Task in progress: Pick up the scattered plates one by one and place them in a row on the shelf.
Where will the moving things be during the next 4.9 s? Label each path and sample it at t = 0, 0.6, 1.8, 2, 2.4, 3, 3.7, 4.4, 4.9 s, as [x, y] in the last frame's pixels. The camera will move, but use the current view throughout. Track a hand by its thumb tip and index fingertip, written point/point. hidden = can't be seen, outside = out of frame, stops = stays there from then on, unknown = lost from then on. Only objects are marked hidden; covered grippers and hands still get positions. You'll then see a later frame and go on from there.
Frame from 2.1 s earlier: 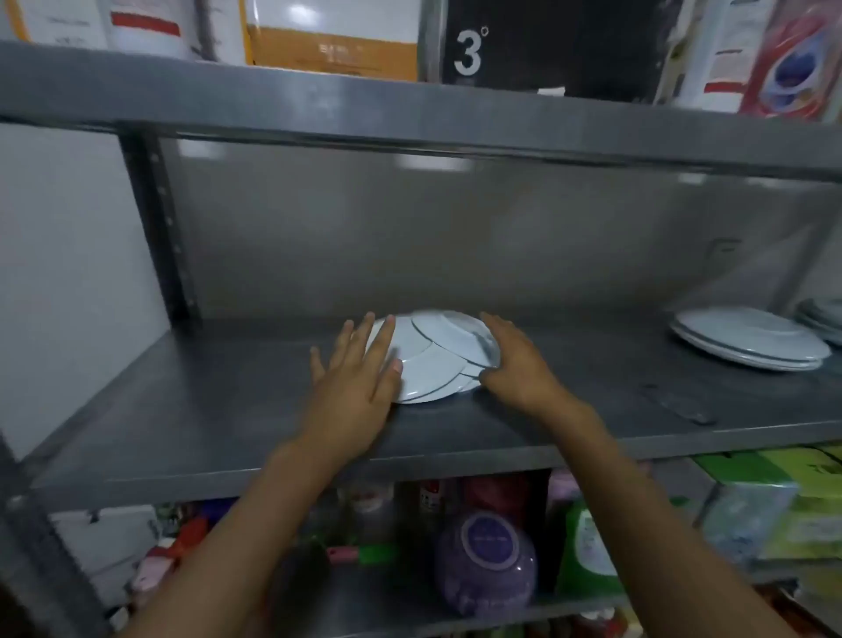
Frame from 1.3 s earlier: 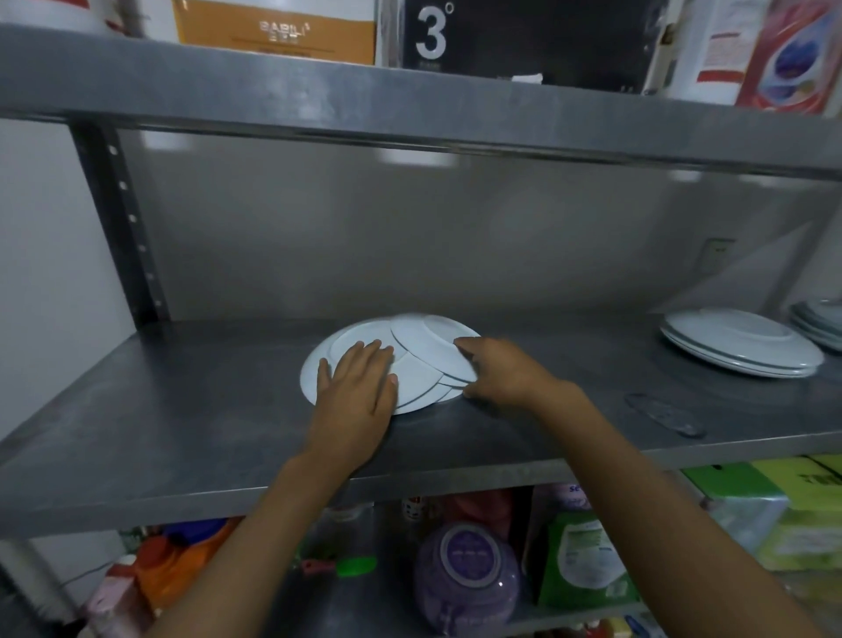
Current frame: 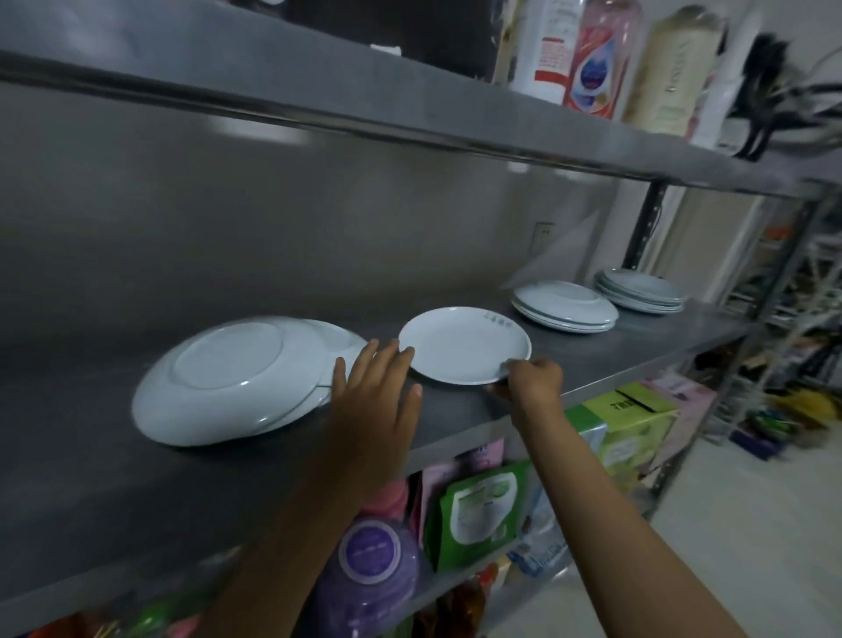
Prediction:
small white plate: [464, 345] [476, 363] [496, 363] stops
large white plate: [230, 375] [230, 375] [251, 372] [251, 371] [222, 365] [158, 313] [378, 314] [569, 353] [555, 351]
left hand: [413, 383]/[409, 351] [407, 377]/[387, 349] [292, 423]/[246, 363] [259, 432]/[236, 374] [185, 451]/[161, 391] [60, 384]/[69, 389] [337, 340]/[351, 335] [501, 369]/[500, 373] [484, 360]/[488, 351]
right hand: [503, 370]/[506, 362] [504, 370]/[501, 374] [448, 373]/[438, 348] [437, 380]/[431, 353] [406, 381]/[397, 347] [309, 387]/[311, 358] [446, 346]/[445, 331] [606, 388]/[601, 369] [592, 368]/[581, 374]

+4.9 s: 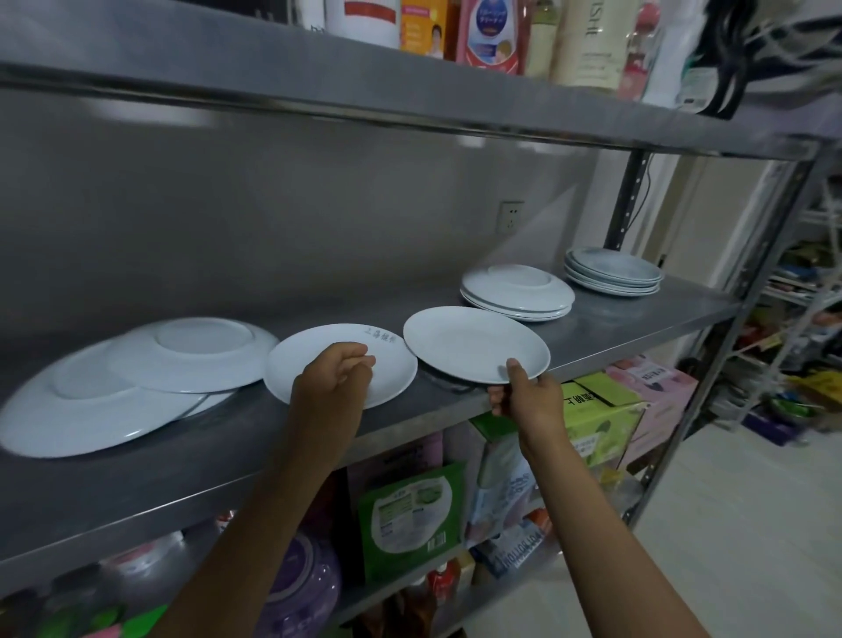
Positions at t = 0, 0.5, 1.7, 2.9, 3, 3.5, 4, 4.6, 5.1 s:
white plate with lettering: [192, 353] [192, 353] [157, 359] [191, 323] [210, 333] [279, 349] [311, 368] [282, 381] [282, 381]
large white plate: [86, 403] [86, 403] [86, 403] [86, 403] [86, 403] [86, 403] [86, 403] [95, 397] [27, 361]
left hand: [364, 360]/[374, 349] [321, 359]/[332, 338] [197, 397]/[199, 361] [121, 342]/[124, 314] [143, 351]/[147, 324] [197, 335]/[231, 338] [199, 410]/[170, 366] [153, 428]/[132, 395] outside
right hand: [514, 363]/[504, 370] [479, 347]/[514, 332] [262, 362]/[261, 329] [272, 361]/[290, 359] [292, 368]/[318, 358] [362, 374]/[370, 358] [366, 390]/[391, 374] [309, 366]/[345, 339] [166, 400]/[181, 375]

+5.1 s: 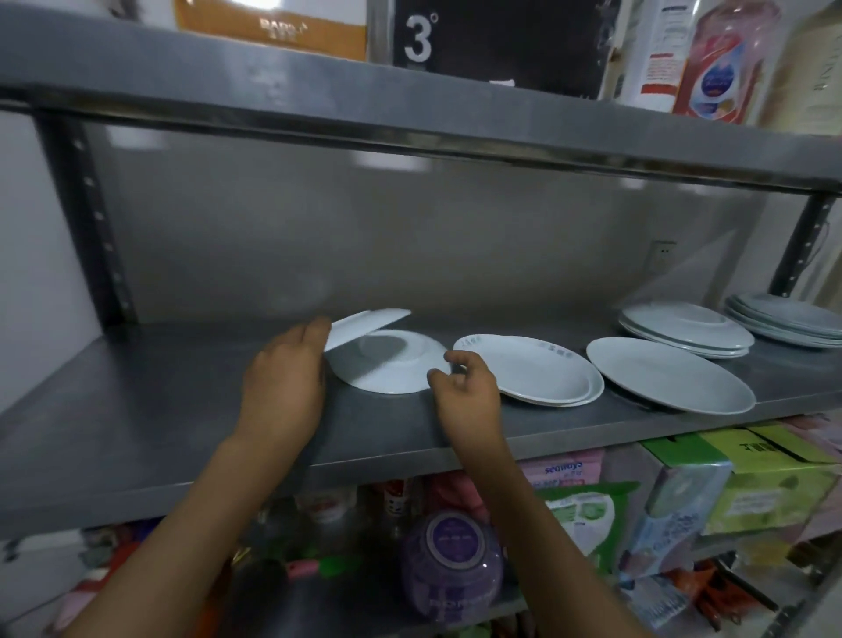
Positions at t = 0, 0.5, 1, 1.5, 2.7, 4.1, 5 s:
large white plate: [355, 328] [340, 306] [516, 317] [673, 366] [676, 373] stops
small white plate: [391, 360] [391, 360] [391, 360] [391, 360] [391, 360] [364, 424] [477, 322]
left hand: [308, 365]/[322, 331] [271, 308]/[275, 294] [428, 298]/[442, 304] [593, 361]/[598, 355] [523, 362]/[532, 350] [365, 469]/[384, 402] [423, 294]/[405, 259]
right hand: [437, 369]/[443, 353] [416, 353]/[407, 350] [580, 364]/[571, 368] [725, 406]/[718, 419] [656, 367]/[665, 366] [439, 402]/[425, 397] [562, 333]/[557, 344]

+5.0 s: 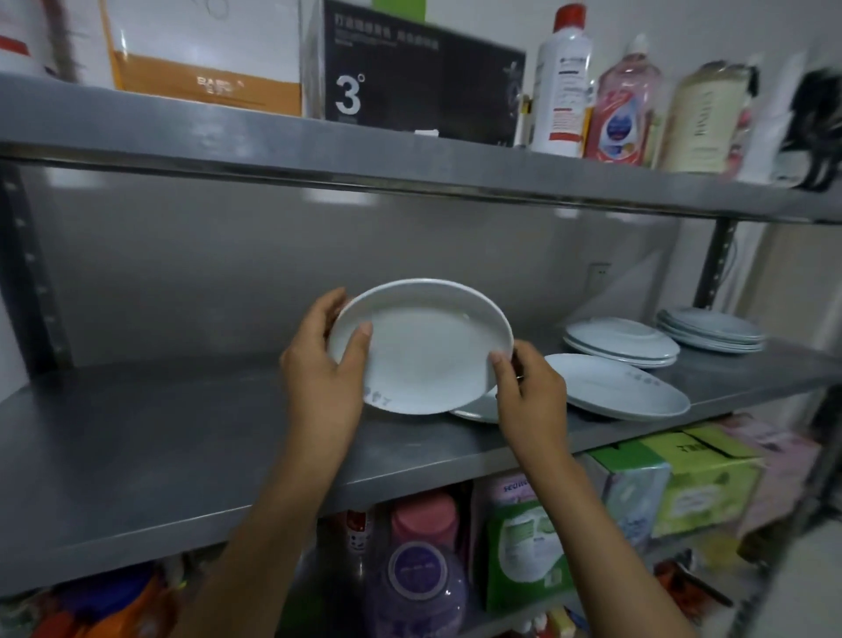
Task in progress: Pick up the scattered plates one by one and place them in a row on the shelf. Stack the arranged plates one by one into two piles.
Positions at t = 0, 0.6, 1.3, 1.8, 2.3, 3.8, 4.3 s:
small white plate: [523, 411] [523, 411] [448, 423] stops
white plate with lettering: [479, 409] [467, 394] [413, 399] stops
small white plate: [421, 346] [503, 333] [459, 362] [456, 376] [438, 377] stops
large white plate: [622, 335] [622, 335] [622, 335] [622, 335] [622, 335] [641, 339] [654, 337]
left hand: [362, 322]/[344, 290] [436, 383]/[432, 383] [381, 397]/[373, 386] [410, 352]/[407, 313] [526, 366]/[521, 337] [690, 409]/[650, 392] [682, 419]/[649, 387]
right hand: [498, 352]/[494, 363] [541, 368]/[540, 383] [503, 379]/[497, 393] [492, 388]/[487, 410] [589, 363]/[584, 359] [665, 367]/[646, 346] [659, 364]/[661, 358]

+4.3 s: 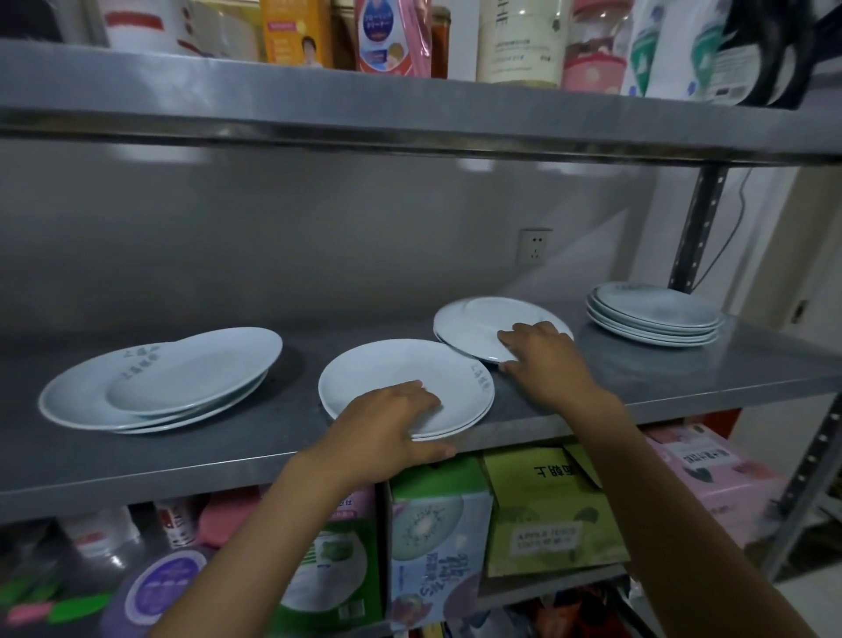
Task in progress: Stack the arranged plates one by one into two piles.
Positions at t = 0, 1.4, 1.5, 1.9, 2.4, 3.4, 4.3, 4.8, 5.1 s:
large white plate: [503, 326] [499, 227] [479, 244] [409, 333] [404, 371] [389, 370] stops
small white plate: hidden [495, 331] [495, 331] [495, 331] [495, 331] [503, 326] [507, 253] [425, 255] [370, 266]
left hand: [454, 446]/[445, 397] [403, 375]/[395, 360] [393, 363]/[388, 342] [348, 343]/[344, 316] [390, 361]/[382, 338] [465, 406]/[460, 384] [441, 338]/[443, 342] [400, 328]/[404, 304] [337, 296]/[336, 291]
right hand: [501, 363]/[510, 355] [575, 232]/[566, 246] [550, 254]/[541, 272] [479, 346]/[479, 339] [480, 372]/[475, 382] [509, 372]/[505, 327] [550, 268]/[537, 241] [479, 273]/[470, 265] [425, 285]/[421, 279]

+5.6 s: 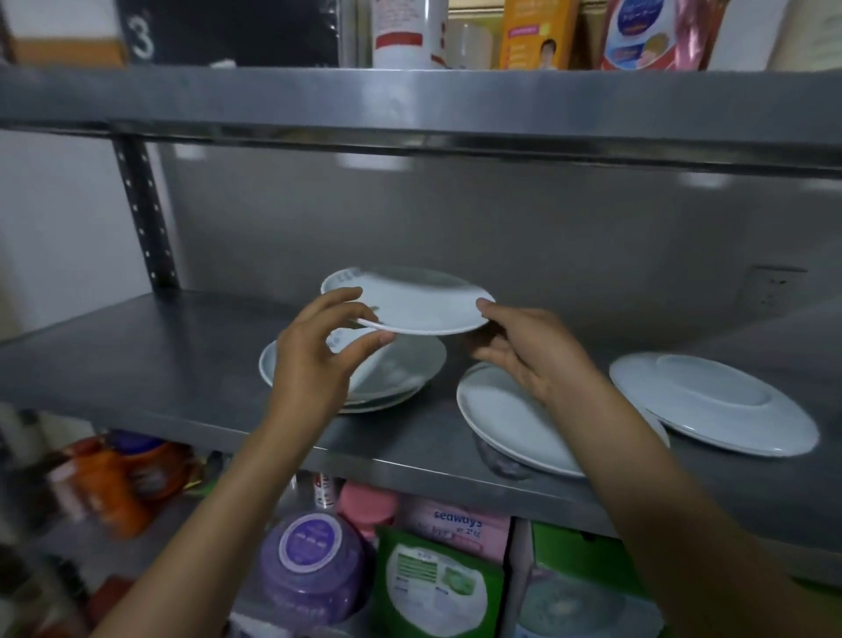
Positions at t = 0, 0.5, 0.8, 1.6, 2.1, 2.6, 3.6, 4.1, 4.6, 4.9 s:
small white plate: [408, 300] [309, 351] [322, 354] stops
small white plate: [712, 401] [712, 401] [712, 401] [712, 401] [760, 413] [797, 388] [678, 313] [586, 351] [589, 375] [594, 378]
left hand: [389, 334]/[376, 325] [300, 384]/[287, 371] [307, 392]/[298, 378] [563, 378]/[552, 343] [655, 435]/[642, 417] [658, 412]/[650, 407] [607, 375]/[610, 355] [553, 388]/[556, 383] [542, 417]/[547, 407] [542, 425]/[542, 424]
right hand: [476, 307]/[470, 313] [450, 336]/[469, 335] [460, 337]/[476, 323] [659, 385]/[647, 338] [730, 454]/[726, 414] [810, 424]/[813, 415] [690, 348]/[689, 329] [637, 360]/[658, 377] [638, 395]/[653, 416] [681, 382]/[678, 399]

